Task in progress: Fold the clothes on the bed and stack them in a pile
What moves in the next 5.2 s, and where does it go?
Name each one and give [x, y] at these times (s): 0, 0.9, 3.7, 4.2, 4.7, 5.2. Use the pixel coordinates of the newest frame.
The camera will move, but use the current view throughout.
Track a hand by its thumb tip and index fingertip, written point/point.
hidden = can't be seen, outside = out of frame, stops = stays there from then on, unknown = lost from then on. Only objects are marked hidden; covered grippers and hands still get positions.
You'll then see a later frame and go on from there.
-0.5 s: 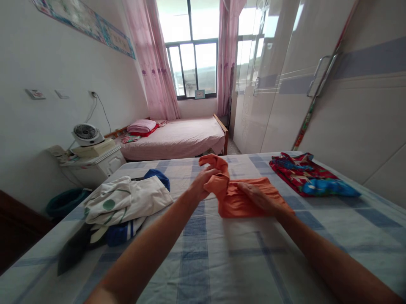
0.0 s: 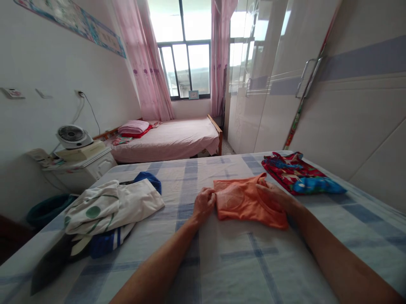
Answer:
orange shirt: [247, 201] [241, 194] hidden [283, 158] [258, 184] [258, 184]
left hand: [215, 193]/[219, 192] [234, 215]/[234, 197] [229, 206]/[237, 205] [229, 206]/[236, 208] [230, 205]/[235, 206] [185, 192]/[187, 191]
right hand: [260, 185]/[253, 183] [242, 196]/[236, 187] unknown

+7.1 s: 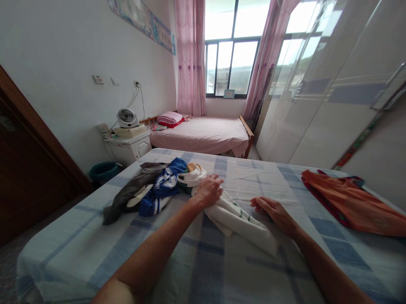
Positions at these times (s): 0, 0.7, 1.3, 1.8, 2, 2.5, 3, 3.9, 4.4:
white smiley-face T-shirt: [225, 211] [236, 187] [233, 209] [243, 181] [242, 186] [247, 179] [246, 154] [245, 200] [241, 217]
left hand: [223, 189]/[224, 185] [192, 171]/[193, 172] [202, 186]/[202, 188] [197, 155]/[197, 150] [207, 195]/[209, 186] [194, 168]/[195, 175] [203, 116]/[206, 121] [197, 192]/[194, 202] [201, 185]/[201, 179]
right hand: [258, 199]/[251, 205] [287, 197]/[283, 193] [287, 225]/[286, 229] [291, 170]/[290, 161] [275, 211]/[273, 199] [317, 203]/[307, 195] [313, 133]/[309, 132] [320, 218]/[315, 225] [290, 200]/[288, 195]

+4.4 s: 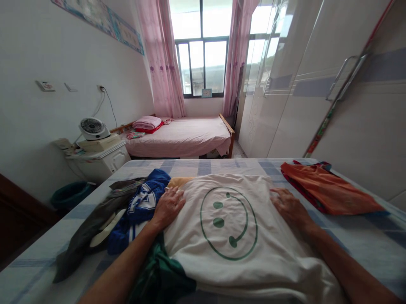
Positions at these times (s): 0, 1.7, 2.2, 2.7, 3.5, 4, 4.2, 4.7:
white smiley-face T-shirt: [230, 226] [231, 224] [232, 204] [232, 182] [233, 195] [229, 201] stops

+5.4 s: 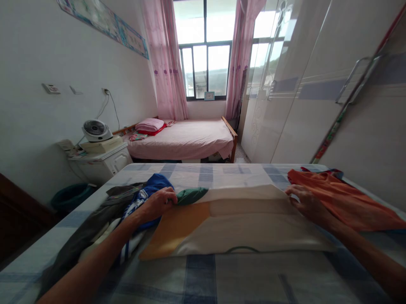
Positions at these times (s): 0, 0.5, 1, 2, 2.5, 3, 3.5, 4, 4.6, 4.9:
left hand: [172, 202]/[178, 205] [190, 202]/[194, 190] [183, 187]/[187, 188] [192, 190]/[194, 188] [226, 228]/[233, 216] [201, 187]/[203, 181] [188, 176]/[188, 175] [176, 213]/[183, 199] [179, 225]/[184, 204] [173, 221]/[177, 214]
right hand: [289, 197]/[284, 196] [288, 210]/[275, 207] [288, 196]/[289, 194] [261, 200]/[257, 190] [234, 187]/[230, 180] [249, 184]/[247, 177] [264, 176]/[261, 177] [293, 209]/[288, 205] [297, 218]/[292, 214] [294, 217]/[290, 212]

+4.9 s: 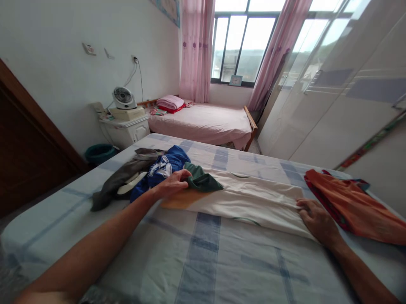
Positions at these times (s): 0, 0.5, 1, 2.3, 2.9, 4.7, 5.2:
white smiley-face T-shirt: [241, 199] [240, 197] [251, 200] [250, 196] [250, 200] [242, 197] [266, 200]
left hand: [190, 185]/[193, 180] [187, 186]/[196, 174] [190, 182]/[194, 176] [186, 164]/[188, 165] [181, 162]/[184, 162] unknown
right hand: [301, 210]/[298, 205] [247, 189]/[246, 179] [215, 184]/[216, 188] [215, 191]/[213, 190] [215, 191]/[213, 190] [313, 208]/[307, 205] [320, 206]/[313, 201]

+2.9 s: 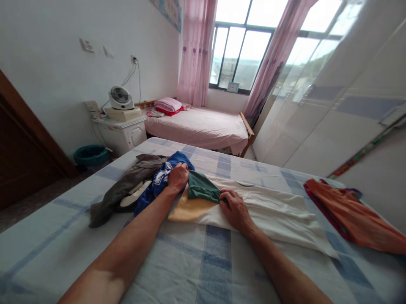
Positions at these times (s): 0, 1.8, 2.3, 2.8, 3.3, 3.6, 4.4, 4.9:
white smiley-face T-shirt: [254, 209] [243, 205] [269, 210] [278, 218] [283, 217] [289, 212] [313, 245] [400, 172]
right hand: [222, 202]/[220, 201] [317, 219]/[310, 215] [324, 217]/[315, 211] [331, 218]/[318, 214] [261, 238]/[254, 219] [284, 215]/[273, 208] [343, 258]/[323, 246] outside

